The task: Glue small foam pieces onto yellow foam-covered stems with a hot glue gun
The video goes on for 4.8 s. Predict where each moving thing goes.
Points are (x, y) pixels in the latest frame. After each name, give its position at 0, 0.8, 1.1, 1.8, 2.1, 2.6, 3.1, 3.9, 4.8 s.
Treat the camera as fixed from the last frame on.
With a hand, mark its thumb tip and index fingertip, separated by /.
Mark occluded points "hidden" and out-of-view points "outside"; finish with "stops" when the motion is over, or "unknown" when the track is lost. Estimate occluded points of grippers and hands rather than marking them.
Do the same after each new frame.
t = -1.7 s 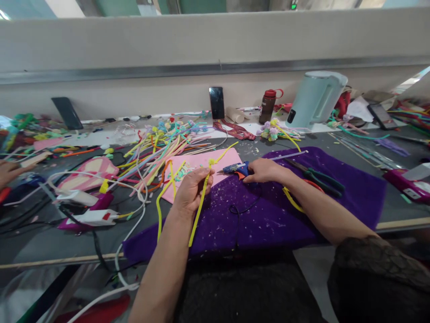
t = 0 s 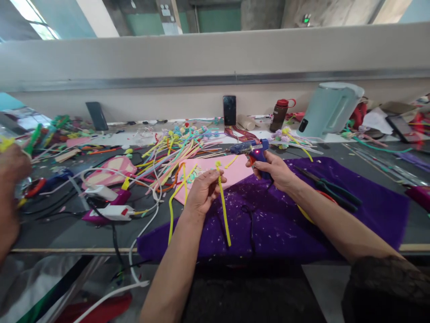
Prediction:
blue hot glue gun: (253, 148) (255, 153) (253, 157) (253, 159) (251, 160) (253, 160) (255, 154) (248, 171) hidden
yellow stem with a knotted tip: (223, 203) (223, 200) (223, 199) (223, 199) (223, 199) (222, 199) (219, 199) (206, 197) (194, 199)
left hand: (221, 173)/(223, 173) (219, 173)/(222, 173) (218, 172)/(221, 171) (219, 173)/(223, 173) (219, 173)/(222, 173) (219, 173)/(223, 173) (215, 171)/(218, 171) (198, 169)/(201, 168) (184, 171)/(187, 170)
right hand: (256, 164)/(254, 160) (256, 168)/(251, 167) (254, 174)/(254, 179) (253, 174)/(252, 167) (253, 176)/(253, 169) (253, 174)/(253, 169) (255, 169)/(253, 171) (254, 174)/(259, 173) (219, 173)/(219, 173)

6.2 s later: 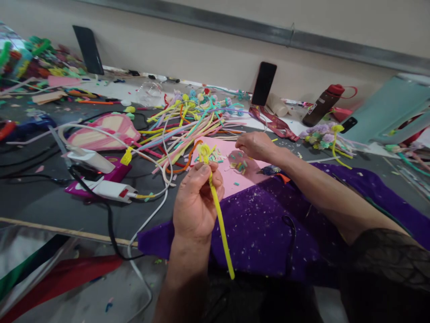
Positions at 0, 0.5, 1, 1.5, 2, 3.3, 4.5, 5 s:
yellow stem with a knotted tip: (218, 210) (219, 209) (220, 210) (226, 217) (257, 230) (282, 233) (274, 238) (258, 237)
small yellow foam piece: hidden hidden hidden hidden (273, 181) (300, 192) (300, 189) (308, 184)
left hand: (211, 165)/(215, 168) (212, 169)/(210, 169) (213, 171)/(210, 169) (225, 171)/(229, 171) (269, 180)/(267, 180) (300, 191)/(289, 197) (297, 195)/(292, 197) (291, 197)/(290, 205)
right hand: (242, 146)/(237, 148) (246, 153)/(240, 154) (248, 151)/(244, 153) (251, 152)/(249, 153) (288, 193)/(281, 186) (307, 194)/(301, 194) (309, 190)/(305, 191) (317, 186)/(310, 185)

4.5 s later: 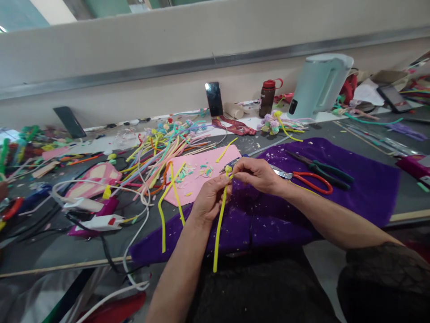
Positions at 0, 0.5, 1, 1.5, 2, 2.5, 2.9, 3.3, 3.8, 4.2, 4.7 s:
yellow stem with a knotted tip: (220, 218) (210, 221) (207, 223) (206, 224) (206, 224) (207, 224) (206, 225) (207, 223) (203, 222) (204, 222) (216, 226)
left hand: (231, 181)/(232, 183) (231, 184)/(234, 190) (233, 185)/(234, 194) (234, 188)/(235, 196) (234, 190)/(235, 197) (234, 190)/(236, 197) (234, 189)/(235, 197) (232, 186)/(233, 193) (230, 187)/(231, 195) (230, 187)/(232, 194) (231, 192)/(233, 200)
right hand: (238, 174)/(237, 176) (242, 170)/(241, 170) (241, 176)/(240, 177) (242, 179)/(243, 182) (243, 181)/(244, 183) (242, 180)/(241, 182) (242, 180)/(240, 183) (241, 177)/(234, 178) (242, 177)/(229, 173) (242, 181)/(229, 178) (244, 168)/(233, 166)

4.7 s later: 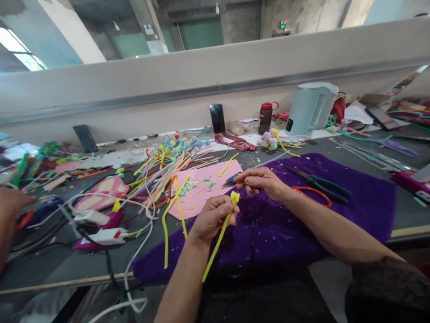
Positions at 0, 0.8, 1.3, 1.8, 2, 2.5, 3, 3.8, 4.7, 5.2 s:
left hand: (234, 205)/(236, 213) (236, 203)/(238, 211) (236, 207)/(231, 208) (241, 207)/(235, 208) (242, 207)/(237, 208) (242, 204)/(237, 205) (243, 203)/(238, 205) (239, 202)/(236, 205) stops
right hand: (246, 182)/(236, 180) (246, 206)/(233, 190) (243, 190)/(235, 187) (246, 205)/(232, 191) (245, 204)/(234, 193) (249, 196)/(241, 188) (248, 198)/(239, 189) (244, 196)/(240, 197) (242, 192)/(242, 192) (241, 188)/(242, 189)

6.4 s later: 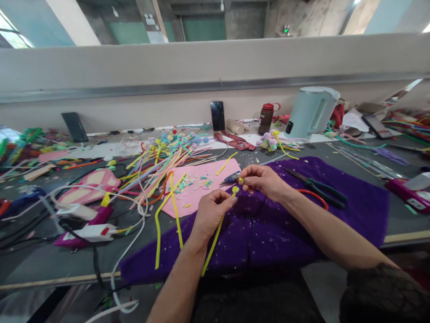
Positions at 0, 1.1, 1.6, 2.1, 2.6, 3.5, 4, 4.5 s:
small yellow foam piece: (241, 180) (234, 187) (234, 192) (232, 192) (230, 192) (231, 193) (237, 187) (243, 181)
left hand: (238, 199)/(232, 204) (234, 196)/(230, 201) (231, 195)/(231, 194) (234, 196)/(232, 199) (230, 194)/(227, 197) (231, 194)/(229, 198) stops
right hand: (244, 182)/(242, 178) (235, 198)/(236, 186) (236, 195)/(236, 184) (235, 197)/(235, 186) (234, 192)/(235, 194) (234, 196)/(235, 194) (236, 194)/(236, 196) (246, 179)/(245, 183)

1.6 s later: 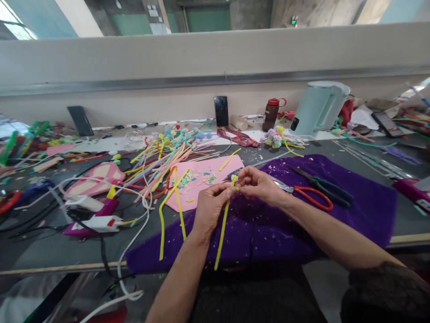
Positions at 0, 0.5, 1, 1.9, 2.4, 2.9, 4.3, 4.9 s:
yellow stem with a knotted tip: (224, 223) (225, 224) (219, 224) (219, 226) (220, 226) (217, 230) (237, 219) (232, 216)
small yellow foam piece: (237, 188) (235, 188) (233, 188) (235, 188) (241, 183) (247, 177) (242, 199) (242, 199)
right hand: (239, 190)/(240, 180) (239, 193)/(238, 182) (238, 188)/(239, 190) (238, 191)/(239, 190) (240, 190)/(240, 192) (250, 175)/(249, 179) (299, 183)/(299, 184) (250, 180)/(257, 177)

